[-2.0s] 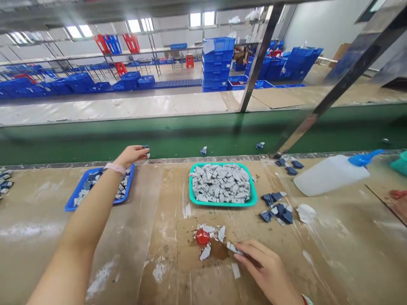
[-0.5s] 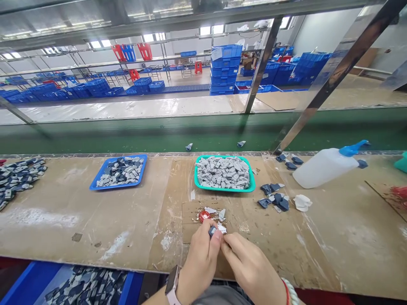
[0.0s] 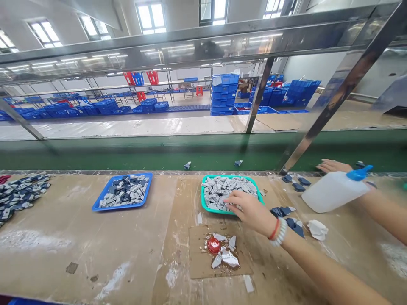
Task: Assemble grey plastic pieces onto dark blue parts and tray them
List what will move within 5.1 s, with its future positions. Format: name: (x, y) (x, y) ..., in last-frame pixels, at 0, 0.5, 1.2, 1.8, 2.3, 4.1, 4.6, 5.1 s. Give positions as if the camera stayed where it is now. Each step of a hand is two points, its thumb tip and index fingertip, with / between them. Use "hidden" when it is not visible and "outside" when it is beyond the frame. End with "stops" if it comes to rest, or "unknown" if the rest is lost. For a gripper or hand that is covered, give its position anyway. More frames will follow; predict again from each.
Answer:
dark blue plastic part: (188, 165) (188, 165) (173, 156) (188, 260) (199, 271) hidden hidden hidden
grey plastic piece: hidden hidden (255, 195) (265, 253) (237, 258) hidden hidden hidden
dark blue plastic part: (238, 164) (238, 164) (238, 164) (238, 164) (238, 164) (238, 164) (238, 164) (185, 147)
right hand: (228, 204)/(222, 204) (206, 189)/(204, 188) (259, 193)/(249, 190) (265, 252)/(254, 236) (248, 264)/(241, 257) (231, 194)/(226, 194) (224, 194)/(222, 195) (251, 220)/(247, 224)

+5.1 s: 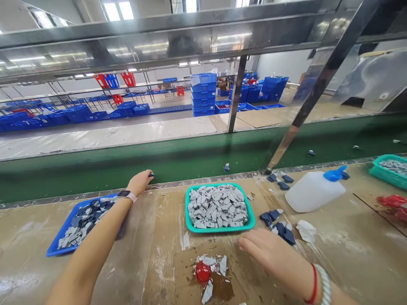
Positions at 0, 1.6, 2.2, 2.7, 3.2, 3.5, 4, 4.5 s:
dark blue plastic part: (151, 175) (212, 291) outside hidden hidden hidden hidden hidden
grey plastic piece: hidden (232, 294) outside hidden hidden hidden hidden hidden
dark blue plastic part: (226, 168) (226, 168) (226, 168) (226, 168) (226, 168) (226, 168) (161, 188) outside
grey plastic piece: hidden hidden hidden hidden hidden (234, 246) (266, 266) (229, 298)
left hand: (161, 174)/(158, 170) outside/(220, 295) outside unknown
right hand: (242, 243)/(239, 247) outside/(239, 301) outside (208, 218)/(203, 217) (191, 211)/(191, 211) (234, 249)/(231, 251) (264, 272)/(258, 262) outside/(233, 302)

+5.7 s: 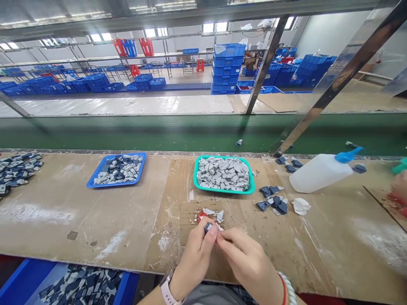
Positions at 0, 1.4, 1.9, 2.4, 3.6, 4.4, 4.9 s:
dark blue plastic part: (239, 142) (239, 142) (239, 142) (209, 121) (66, 297) (171, 229) (199, 233)
grey plastic piece: hidden hidden (223, 190) hidden (227, 230) (220, 227) (213, 231)
right hand: (222, 245)/(213, 246) (203, 179)/(205, 178) (222, 190)/(221, 191) (234, 224)/(228, 210) (233, 236)/(231, 230) (224, 229)/(219, 227) (221, 237)/(216, 232)

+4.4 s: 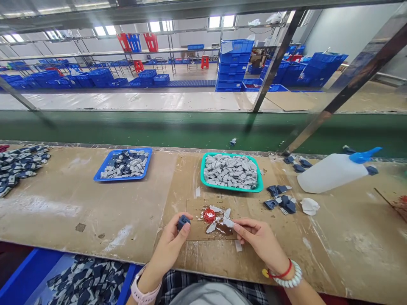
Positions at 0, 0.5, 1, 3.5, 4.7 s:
dark blue plastic part: (183, 222) (213, 227) (216, 243) hidden hidden
grey plastic piece: (228, 223) (224, 226) (222, 242) hidden hidden
dark blue plastic part: (233, 141) (233, 141) (233, 141) (184, 136) (218, 228)
grey plastic piece: hidden hidden hidden (250, 221) (233, 227)
left hand: (188, 224)/(191, 220) (220, 232)/(220, 227) (223, 237)/(224, 249) (189, 135)/(188, 130) (227, 234)/(224, 227)
right hand: (233, 225)/(227, 223) (232, 232)/(228, 227) (234, 253)/(224, 257) (253, 220)/(248, 220) (238, 234)/(234, 229)

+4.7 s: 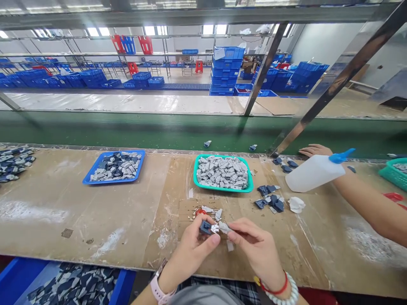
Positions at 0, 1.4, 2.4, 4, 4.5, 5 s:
dark blue plastic part: (207, 143) (207, 143) (153, 170) (186, 236) hidden hidden
grey plastic piece: hidden hidden (215, 226) (194, 242) hidden hidden
right hand: (228, 233)/(225, 228) (207, 170)/(208, 167) (221, 232)/(216, 233) (208, 263)/(196, 257) (210, 166)/(203, 169) (209, 164)/(204, 165)

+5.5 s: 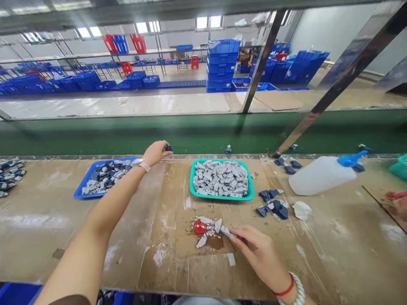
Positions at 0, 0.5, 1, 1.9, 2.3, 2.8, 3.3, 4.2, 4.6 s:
dark blue plastic part: (168, 148) (145, 250) (212, 247) (221, 268) (198, 260) hidden hidden hidden hidden
grey plastic piece: (226, 230) (215, 246) (227, 248) (227, 275) (204, 267) hidden hidden hidden hidden
dark blue plastic part: (228, 149) (228, 149) (228, 149) (228, 149) (228, 149) (228, 149) (228, 149) (167, 211) (139, 240)
left hand: (175, 146)/(175, 144) (153, 252)/(155, 248) (228, 265)/(224, 249) (234, 275)/(233, 275) (202, 259)/(207, 256) unknown
right hand: (236, 238)/(227, 232) (223, 254)/(217, 252) (234, 259)/(230, 252) (242, 293)/(232, 299) (225, 301)/(210, 291) (198, 184)/(199, 183) (200, 176)/(194, 175) (222, 248)/(217, 250) (221, 251)/(217, 249)

